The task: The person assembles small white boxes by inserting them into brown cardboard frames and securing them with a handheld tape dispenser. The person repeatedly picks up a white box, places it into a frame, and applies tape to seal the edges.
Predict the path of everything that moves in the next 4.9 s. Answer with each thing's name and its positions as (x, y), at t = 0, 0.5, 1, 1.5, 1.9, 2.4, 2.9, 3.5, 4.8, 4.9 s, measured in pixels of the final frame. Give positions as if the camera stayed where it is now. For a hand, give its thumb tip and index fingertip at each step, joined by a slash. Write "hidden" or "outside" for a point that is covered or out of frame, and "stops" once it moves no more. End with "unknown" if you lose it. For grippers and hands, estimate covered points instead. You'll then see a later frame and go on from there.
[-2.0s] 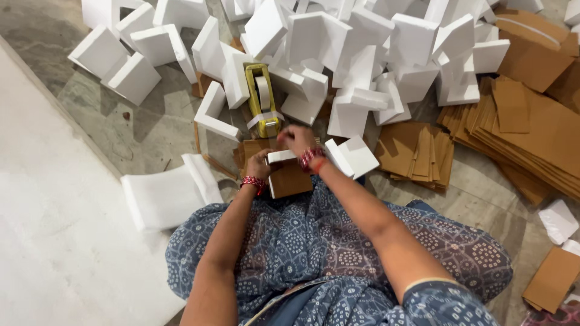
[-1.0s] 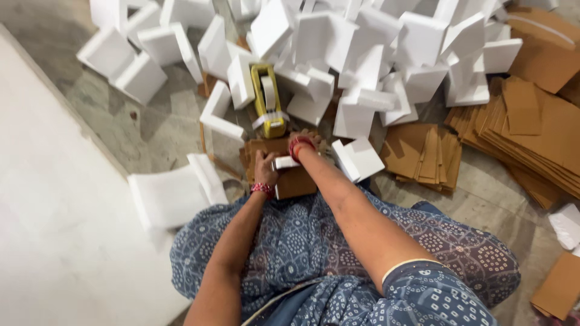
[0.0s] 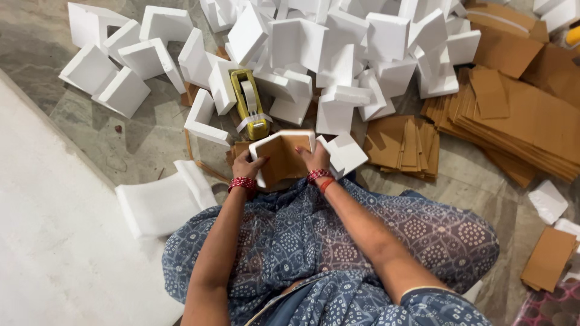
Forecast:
white foam corner piece with brown cardboard: (282, 156) (263, 172) (262, 171) (261, 169) (263, 168) (263, 169) (262, 169) (263, 173) (270, 164) (271, 165)
left hand: (268, 160)/(258, 153) (253, 164)/(261, 150) (253, 163)/(257, 153) (254, 160)/(257, 148) (252, 160)/(256, 149) (251, 163)/(257, 150) (253, 163)/(257, 150) (257, 161)/(258, 153) (264, 158)/(257, 147) (264, 158)/(257, 146)
right hand: (294, 147)/(306, 143) (282, 151)/(283, 141) (266, 153)/(262, 140) (265, 134)/(272, 138) (275, 171)/(277, 169) (279, 146)/(277, 147) (256, 131)/(257, 136) (270, 150)/(271, 139) (252, 120)/(259, 124) (257, 128)/(264, 132)

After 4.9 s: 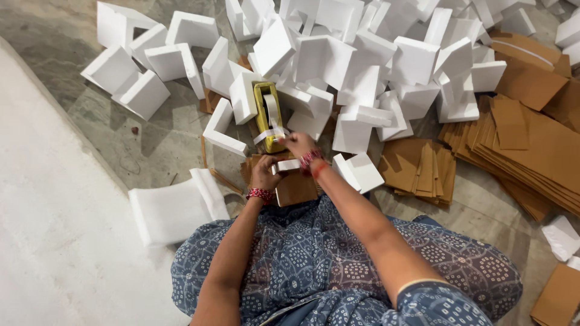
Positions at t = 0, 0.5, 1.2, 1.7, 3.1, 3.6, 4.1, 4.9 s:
white foam corner piece with brown cardboard: (293, 180) (297, 177) (297, 181) (299, 185) (308, 168) (299, 172) (295, 175) (298, 167)
right hand: (280, 142)/(286, 145) (288, 181)/(288, 178) (289, 145)/(288, 147) (277, 150)/(281, 152) (318, 189)/(322, 156) (298, 180)/(293, 147) (297, 163)/(294, 159) (287, 132)/(289, 133)

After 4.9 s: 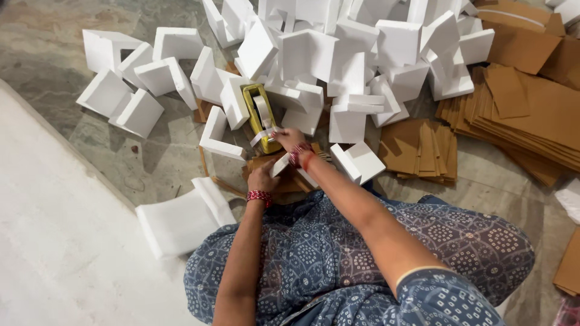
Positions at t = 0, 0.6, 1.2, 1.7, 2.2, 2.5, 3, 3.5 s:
white foam corner piece with brown cardboard: (289, 170) (294, 173) (292, 174) (293, 180) (293, 187) (300, 193) (299, 198) (270, 189)
left hand: (278, 179)/(275, 161) (279, 178)/(275, 160) (282, 178)/(274, 165) (279, 188)/(277, 171) (278, 187)/(276, 180) (294, 193)/(298, 185) (297, 213)/(301, 204) (266, 209)/(247, 197)
right hand: (274, 137)/(277, 138) (296, 188)/(293, 186) (279, 190)/(282, 185) (273, 146)/(274, 151) (287, 170)/(294, 167) (293, 172)/(297, 166) (295, 176)/(299, 150) (331, 149)/(328, 139)

